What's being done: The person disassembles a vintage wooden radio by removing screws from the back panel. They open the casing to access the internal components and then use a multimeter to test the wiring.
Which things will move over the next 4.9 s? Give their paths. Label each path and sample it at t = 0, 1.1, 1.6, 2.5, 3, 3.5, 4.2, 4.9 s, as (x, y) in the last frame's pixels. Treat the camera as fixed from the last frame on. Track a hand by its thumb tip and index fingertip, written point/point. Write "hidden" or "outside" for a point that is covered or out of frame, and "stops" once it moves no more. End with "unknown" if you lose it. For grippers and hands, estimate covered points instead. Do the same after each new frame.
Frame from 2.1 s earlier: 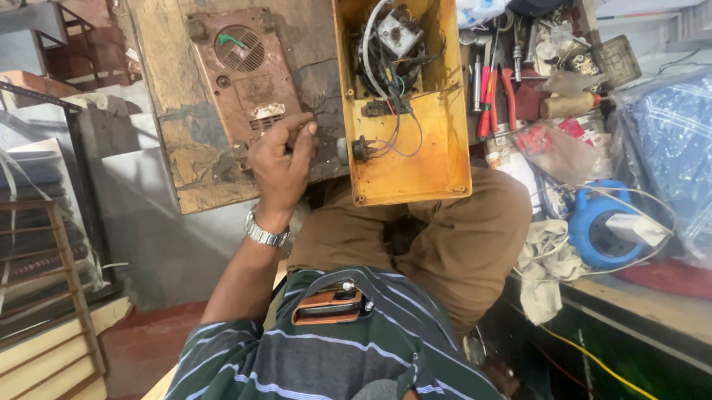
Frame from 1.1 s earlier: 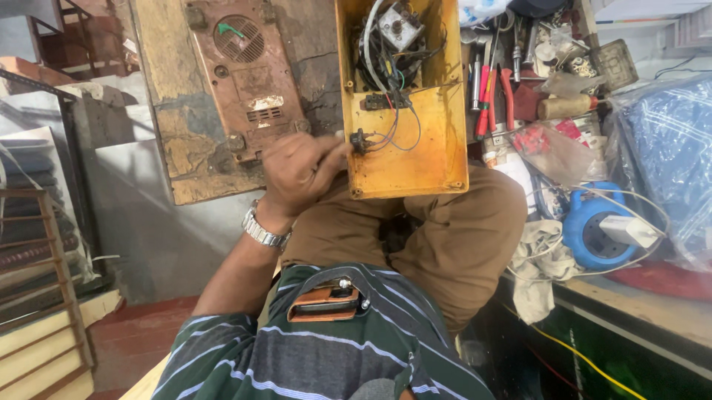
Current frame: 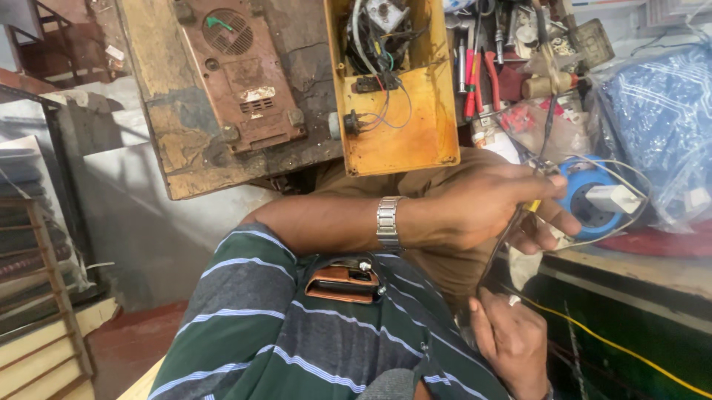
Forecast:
black test probe with beige sleeve and yellow tape: (543, 167) (476, 154) (442, 129) hidden hidden (331, 128) (452, 64) (641, 21)
black test probe with thin black lead: (548, 131) (493, 115) (436, 86) hidden hidden hidden (423, 89) (289, 10)
left hand: (553, 179)/(564, 200) (483, 170)/(499, 168) (449, 139)/(476, 123) (272, 122)/(284, 125) unknown
right hand: (473, 303)/(480, 293) (461, 254)/(469, 227) (433, 243)/(432, 229) (525, 263)/(552, 246) unknown

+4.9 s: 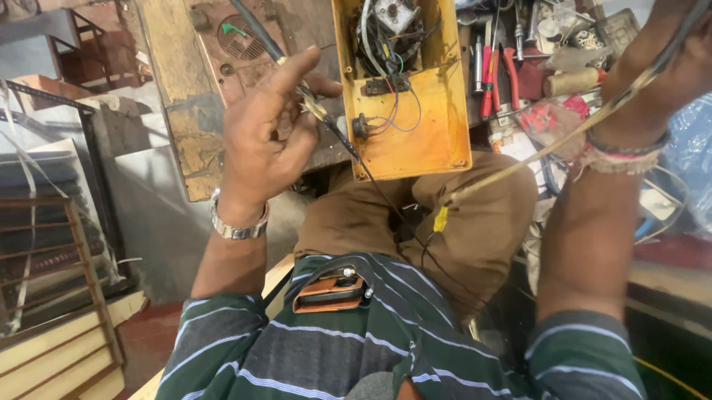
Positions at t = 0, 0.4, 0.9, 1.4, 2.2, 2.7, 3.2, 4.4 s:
black test probe with beige sleeve and yellow tape: (671, 50) outside outside outside outside outside outside (560, 38)
black test probe with thin black lead: (278, 58) (302, 73) (281, 96) (324, 85) (332, 90) stops
left hand: (311, 114)/(309, 55) (301, 101)/(292, 77) (280, 119)/(276, 106) (313, 102)/(313, 88) (327, 104)/(326, 88) (325, 106)/(326, 91) stops
right hand: (661, 0)/outside outside outside outside outside outside outside (596, 41)/(576, 32)

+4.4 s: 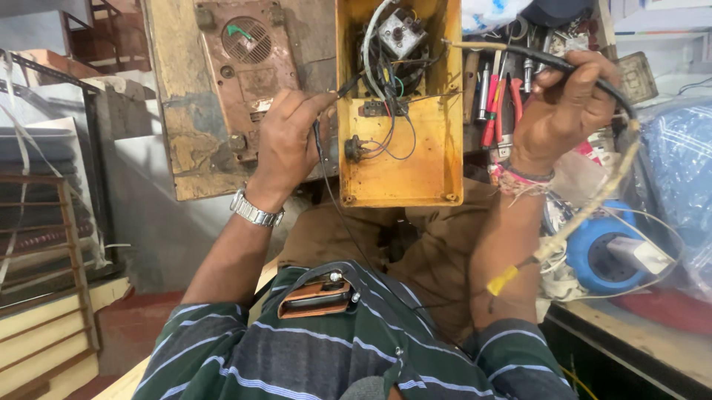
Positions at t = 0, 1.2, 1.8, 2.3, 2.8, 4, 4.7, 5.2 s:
black test probe with beige sleeve and yellow tape: (562, 64) (615, 70) (620, 106) (604, 76) (603, 70) (607, 72) stops
black test probe with thin black lead: (339, 92) (329, 105) (325, 138) (325, 147) (331, 149) (329, 158) (339, 163) (344, 160)
left hand: (326, 113)/(331, 94) (317, 121)/(318, 108) (308, 149)/(311, 140) (311, 154)/(312, 147) (318, 160)/(319, 153) (313, 169)/(316, 162) (327, 183)/(331, 171) (342, 179)/(343, 158)
right hand: (596, 71)/(577, 60) (595, 58)/(565, 68) (575, 50)/(564, 61) (575, 53)/(556, 68) (577, 49)/(553, 64) (581, 52)/(560, 66) stops

